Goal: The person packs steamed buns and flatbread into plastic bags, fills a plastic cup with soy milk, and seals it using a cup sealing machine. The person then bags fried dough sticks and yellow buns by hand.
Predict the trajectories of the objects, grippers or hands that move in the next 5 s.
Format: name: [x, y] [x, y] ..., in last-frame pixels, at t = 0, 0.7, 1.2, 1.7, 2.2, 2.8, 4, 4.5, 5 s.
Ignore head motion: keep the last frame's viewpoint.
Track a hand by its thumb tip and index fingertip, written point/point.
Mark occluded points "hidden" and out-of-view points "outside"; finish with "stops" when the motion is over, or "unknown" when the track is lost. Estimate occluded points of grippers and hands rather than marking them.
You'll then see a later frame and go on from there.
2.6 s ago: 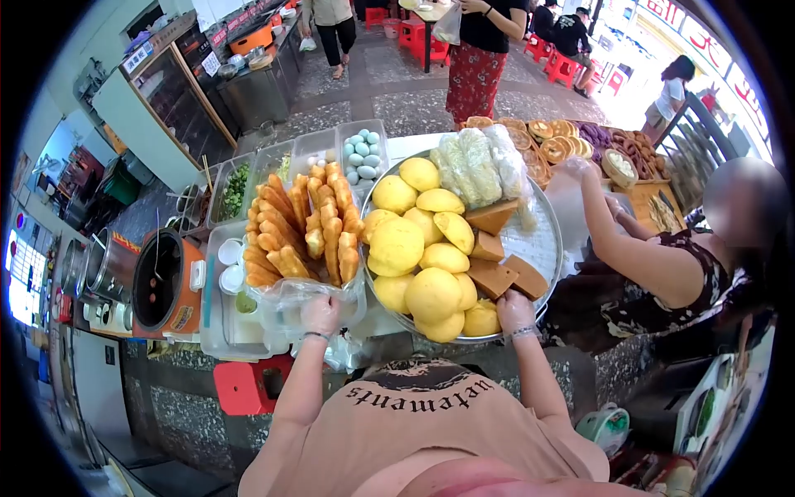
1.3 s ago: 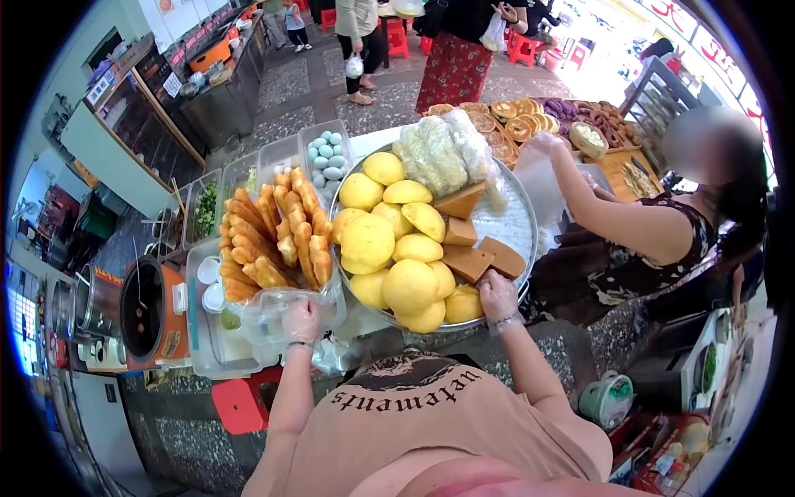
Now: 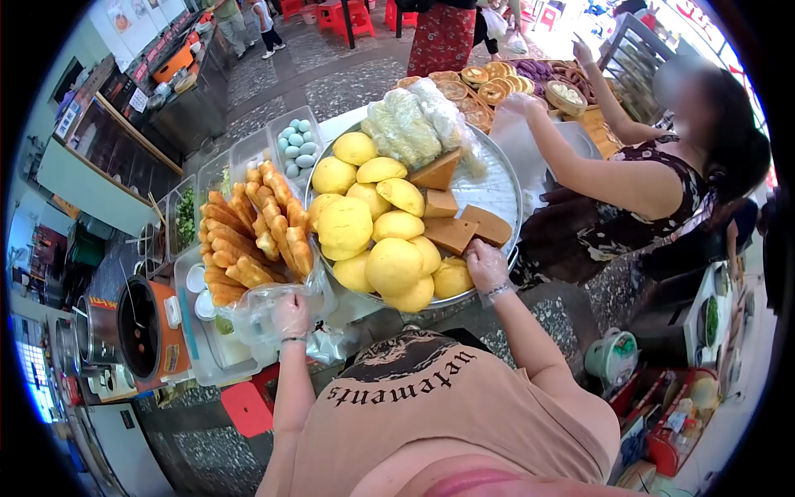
left hand: [300, 295]/[298, 300] [298, 295]/[296, 302] [299, 297]/[297, 302] [281, 309]/[265, 289] [281, 320]/[277, 308] [290, 336]/[281, 316] stops
right hand: [472, 253]/[473, 252] [473, 253]/[472, 252] [478, 252]/[473, 255] [292, 324]/[289, 313] [280, 309]/[278, 293] [283, 315]/[280, 304] [279, 322]/[278, 314] stops

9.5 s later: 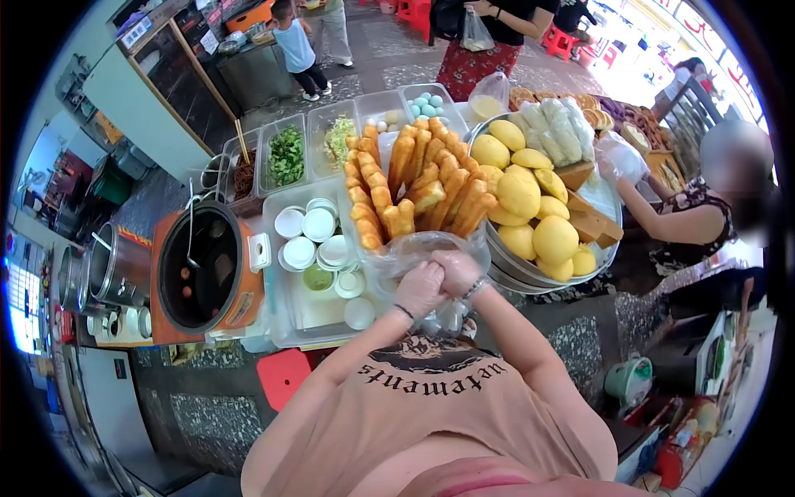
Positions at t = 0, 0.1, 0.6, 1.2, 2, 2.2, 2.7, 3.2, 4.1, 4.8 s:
left hand: [447, 293]/[442, 276] [447, 293]/[443, 276] [446, 294]/[442, 273] [429, 303]/[420, 275] [292, 428]/[287, 422] [211, 471]/[218, 465] [153, 450]/[159, 442] [129, 382]/[134, 379] [132, 326]/[138, 326] [144, 321]/[153, 321]
right hand: [435, 275]/[436, 266] [435, 276]/[436, 266] [434, 277]/[434, 266] [431, 261]/[433, 256] [326, 384]/[339, 389] [219, 479]/[232, 482] [150, 465]/[147, 462] [200, 349]/[205, 351] [206, 323]/[212, 318] [150, 334]/[152, 334]

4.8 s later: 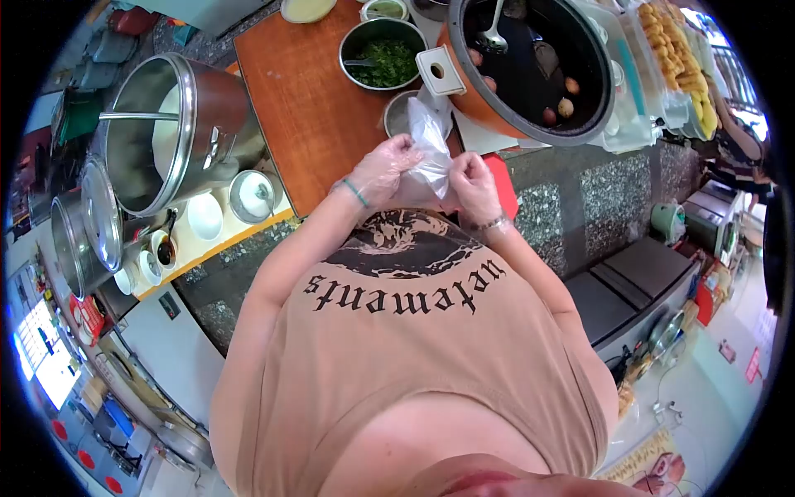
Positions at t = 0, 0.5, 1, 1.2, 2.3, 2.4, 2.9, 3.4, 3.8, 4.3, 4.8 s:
clear plastic bag: [425, 152] [380, 138] [299, 178] [315, 175] [214, 214] [210, 214] [213, 217] [201, 159] [219, 142] [229, 120] [242, 138]
clear plastic bag: hidden [437, 166] [465, 137] hidden hidden hidden hidden hidden hidden hidden hidden
left hand: [424, 151]/[429, 145] [374, 159]/[370, 154] [294, 184]/[295, 172] [309, 191]/[313, 177] [180, 213]/[189, 178] [177, 216]/[189, 181] [182, 207]/[178, 174] [228, 187]/[227, 184] [216, 161]/[224, 164] [237, 147]/[240, 150] [227, 142]/[231, 145]
right hand: [447, 171]/[448, 170] [443, 143]/[431, 150] [473, 152]/[478, 142] [447, 119]/[444, 109] [233, 203]/[240, 198] [226, 192]/[234, 196] [225, 195]/[228, 200] [218, 178]/[225, 181] [231, 148]/[228, 151] [236, 142]/[237, 140] [247, 126]/[243, 125]

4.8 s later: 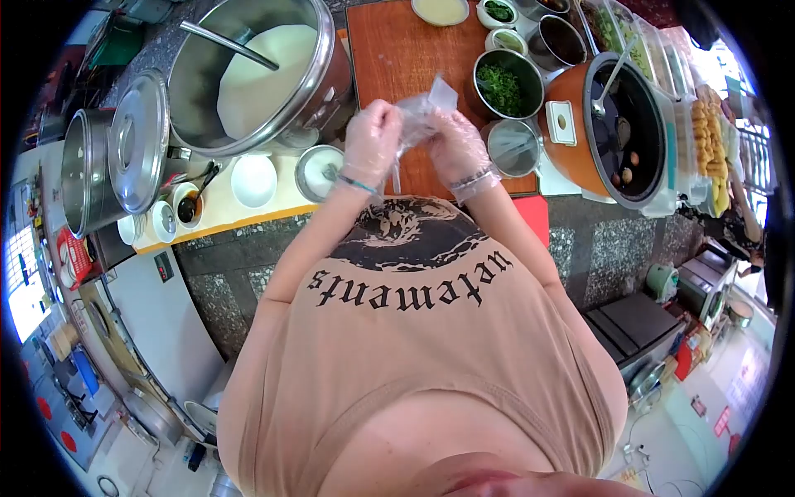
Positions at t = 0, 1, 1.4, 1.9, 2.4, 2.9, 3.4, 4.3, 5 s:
clear plastic bag: [416, 116] [434, 123] [418, 129] [395, 132] [405, 133] [402, 137] [412, 140] [418, 137] [421, 138]
lidded plastic bowl of yellow porridge: [440, 9] [440, 9] [440, 9] [440, 9] [436, 9] [413, 41] [413, 134] stops
left hand: [395, 112]/[393, 116] [376, 131]/[390, 110] [378, 141]/[375, 131] [394, 138]/[377, 120] [388, 147]/[376, 135] [385, 141]/[376, 128] [393, 150]/[390, 130] [405, 145]/[396, 116] [394, 152]/[388, 123]
right hand: [434, 108]/[422, 104] [493, 100]/[484, 96] [459, 98]/[452, 100] [411, 114]/[410, 107] [443, 31]/[441, 29] [437, 60]/[436, 59] [436, 147]/[439, 149] [494, 135]/[496, 136] [513, 147]/[512, 149]

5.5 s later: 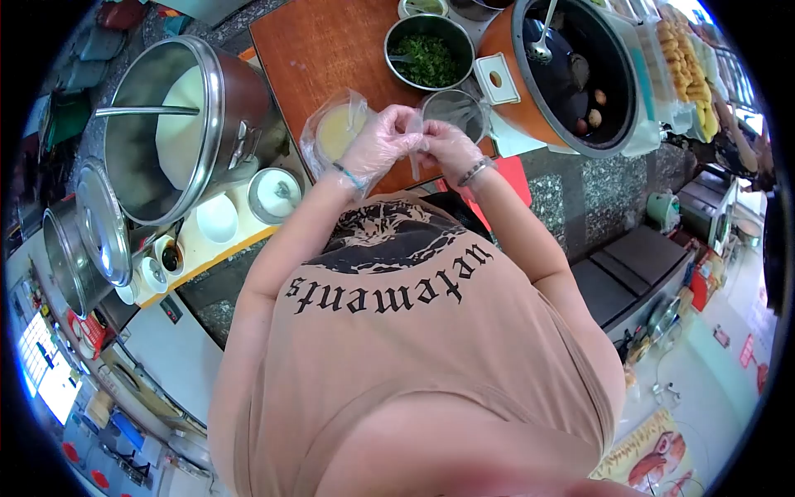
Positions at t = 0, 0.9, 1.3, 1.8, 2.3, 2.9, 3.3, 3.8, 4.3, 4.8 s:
clear plastic bag: [335, 134] [335, 134] [346, 139] [350, 149] [350, 149] hidden hidden hidden hidden hidden
clear plastic spoon: [415, 147] [380, 173] hidden hidden hidden hidden hidden hidden hidden hidden
left hand: [423, 138]/[421, 118] [388, 148]/[381, 129] [342, 142]/[334, 121] [382, 263]/[397, 237] [406, 409]/[419, 410] [425, 451]/[429, 448] [453, 456]/[454, 455] [450, 469]/[451, 467] [448, 480]/[446, 479] [448, 480]/[446, 478]
right hand: [411, 138]/[410, 140] [442, 121]/[442, 123] [452, 118]/[453, 110] [404, 294]/[409, 283] [389, 417]/[393, 413] [434, 484]/[435, 489] [458, 491]/[455, 495] outside stops

